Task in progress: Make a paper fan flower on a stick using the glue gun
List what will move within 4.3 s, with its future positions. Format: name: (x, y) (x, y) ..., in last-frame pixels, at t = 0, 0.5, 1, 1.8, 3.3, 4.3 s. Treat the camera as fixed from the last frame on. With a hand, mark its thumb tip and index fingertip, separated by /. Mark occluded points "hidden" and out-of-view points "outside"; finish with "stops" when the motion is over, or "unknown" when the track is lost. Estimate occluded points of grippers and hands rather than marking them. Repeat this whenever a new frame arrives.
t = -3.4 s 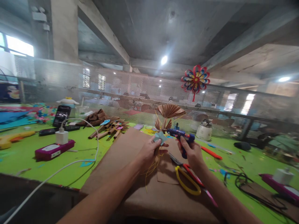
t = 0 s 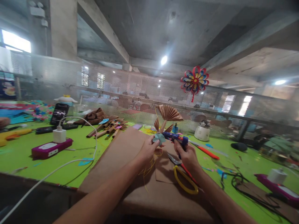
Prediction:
blue hot glue gun: (177, 139) (180, 137) (181, 137) hidden (181, 136) (166, 152)
brown paper fan flower on a stick: (165, 121) (167, 122) (166, 121) (164, 120) (163, 123) (153, 121)
small light blue paper flower: (159, 139) (160, 139) (160, 137) (158, 137) (157, 137) (150, 134)
left hand: (162, 141)/(162, 139) (164, 141)/(163, 139) (162, 140)/(162, 139) (163, 140)/(162, 138) (159, 140)/(159, 141) (153, 136)/(153, 137)

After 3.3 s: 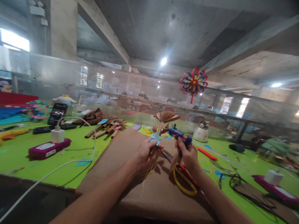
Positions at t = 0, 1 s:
blue hot glue gun: (180, 137) (165, 153)
brown paper fan flower on a stick: (162, 124) (153, 122)
small light blue paper flower: (156, 138) (149, 135)
left hand: (158, 141)/(159, 142) (152, 137)/(152, 138)
right hand: (180, 140)/(178, 147) (171, 156)/(165, 146)

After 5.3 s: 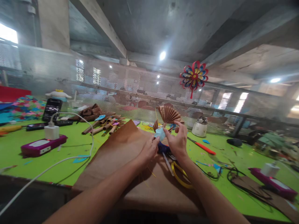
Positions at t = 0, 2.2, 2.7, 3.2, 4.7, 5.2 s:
brown paper fan flower on a stick: (165, 123) hidden (157, 118) (156, 119) (149, 119) (151, 120)
small light blue paper flower: (161, 133) (162, 133) (168, 133) (159, 138) (154, 142) (154, 141)
right hand: (165, 129)/(174, 122) (164, 136)/(165, 138) (169, 135)/(171, 138) (162, 141)/(164, 144) (168, 143)/(165, 140) unknown

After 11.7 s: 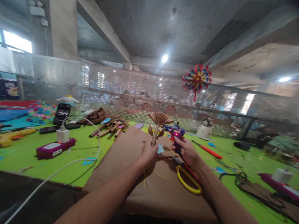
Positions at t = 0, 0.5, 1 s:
right hand: (175, 138)/(174, 139) (174, 138)/(171, 141) (175, 137)/(173, 145)

